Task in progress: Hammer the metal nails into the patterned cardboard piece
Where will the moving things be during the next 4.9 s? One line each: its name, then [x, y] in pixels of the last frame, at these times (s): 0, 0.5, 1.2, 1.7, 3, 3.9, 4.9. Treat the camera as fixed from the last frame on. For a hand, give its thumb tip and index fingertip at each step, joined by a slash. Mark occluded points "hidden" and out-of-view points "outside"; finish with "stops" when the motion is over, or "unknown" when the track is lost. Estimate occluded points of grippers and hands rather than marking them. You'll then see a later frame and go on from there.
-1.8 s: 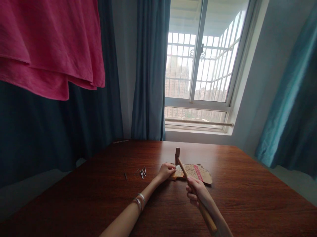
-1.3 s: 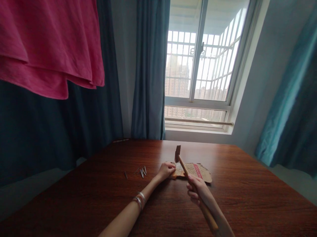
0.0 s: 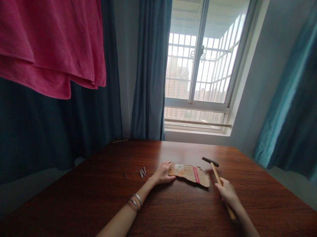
metal nail: [125, 175] [125, 175] [125, 175] [125, 175] [125, 178] [176, 166] [181, 171]
left hand: [175, 179]/[174, 164] [174, 179]/[173, 165] [175, 178]/[172, 163] [175, 179]/[172, 163] [126, 174]/[125, 172] [176, 164]/[175, 167] [182, 169]/[181, 173]
right hand: [217, 183]/[215, 183] [214, 184]/[213, 182] [215, 182]/[216, 180] [188, 171]/[185, 171] [189, 173]/[186, 173] [183, 171]/[181, 172] [181, 174]/[179, 174]

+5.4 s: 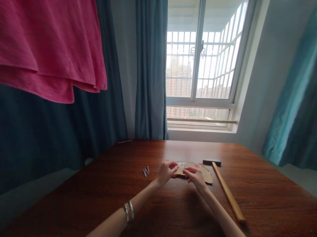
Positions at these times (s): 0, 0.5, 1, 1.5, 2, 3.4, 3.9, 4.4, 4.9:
metal nail: [184, 167] [184, 164] [178, 163] stops
left hand: [178, 166]/[178, 167] [169, 162]/[173, 158] [171, 161]/[175, 157] [172, 164]/[176, 159] [177, 165]/[178, 161] [178, 164]/[177, 165] stops
right hand: [184, 170]/[183, 171] [185, 164]/[184, 167] [180, 163]/[178, 165] [179, 165]/[178, 167] [179, 165]/[178, 168] [185, 163]/[182, 160] [227, 180]/[231, 177] [226, 194]/[231, 199] [225, 187]/[222, 186]

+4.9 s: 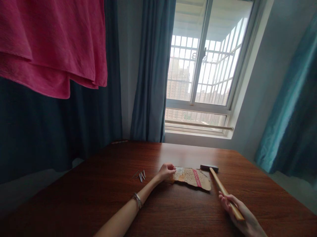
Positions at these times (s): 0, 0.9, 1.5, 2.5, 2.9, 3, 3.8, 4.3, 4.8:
wooden-handled hammer: [221, 188] [220, 181] [193, 186] [190, 182] [190, 184] [190, 183] [190, 182] [189, 184] [188, 184]
right hand: [226, 196]/[223, 195] [223, 190]/[219, 189] [198, 206]/[199, 190] [196, 202]/[195, 186] [196, 203]/[194, 186] [196, 203]/[194, 185] [195, 202]/[193, 186] [196, 204]/[193, 187] [195, 206]/[191, 187]

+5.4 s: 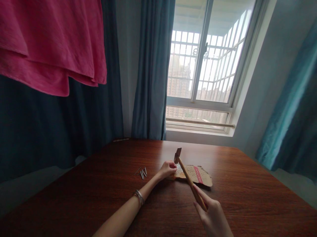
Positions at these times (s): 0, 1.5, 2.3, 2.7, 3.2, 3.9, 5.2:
wooden-handled hammer: [189, 180] [191, 181] [189, 183] [189, 182] [194, 183] [225, 186] [224, 190]
left hand: [176, 170]/[176, 170] [176, 170]/[176, 169] [176, 169]/[176, 170] [176, 169]/[176, 169] [177, 170]/[178, 165] [168, 159]/[169, 161] [168, 161]/[169, 163]
right hand: [197, 202]/[192, 183] [197, 203]/[195, 187] [197, 205]/[193, 188] [196, 205]/[193, 188] [198, 202]/[199, 189] [228, 197]/[228, 189] [230, 205]/[231, 204]

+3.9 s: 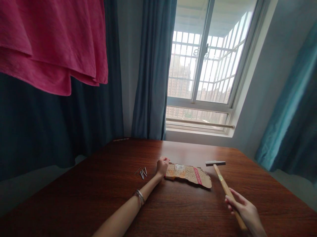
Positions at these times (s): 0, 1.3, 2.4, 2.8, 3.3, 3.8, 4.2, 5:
wooden-handled hammer: [224, 186] [223, 190] [225, 193] stops
thin metal nail: [138, 172] [138, 172] [138, 172] [138, 172] [138, 172] [140, 167] [167, 158] [182, 172]
left hand: [168, 159]/[169, 161] [168, 161]/[169, 163] [168, 158]/[170, 161] [149, 164]/[147, 166] [136, 172]/[137, 171] [138, 168]/[139, 167] [165, 160]/[166, 161] [182, 173]/[182, 174]
right hand: [227, 196]/[228, 189] [230, 205]/[230, 204] [194, 173]/[190, 173] [194, 174]/[191, 173] [193, 174]/[191, 173] [193, 174]/[190, 173] [190, 172]/[187, 170] [184, 172]/[182, 173]

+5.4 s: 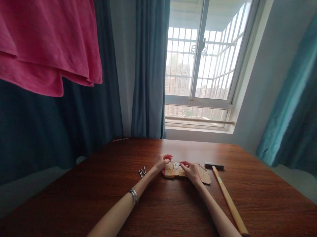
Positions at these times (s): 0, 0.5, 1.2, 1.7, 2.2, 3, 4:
left hand: [169, 161]/[172, 158] [170, 167]/[177, 161] [170, 167]/[177, 161] [170, 168]/[177, 162] [170, 168]/[177, 162] [177, 166]/[177, 165] [177, 166]/[177, 166]

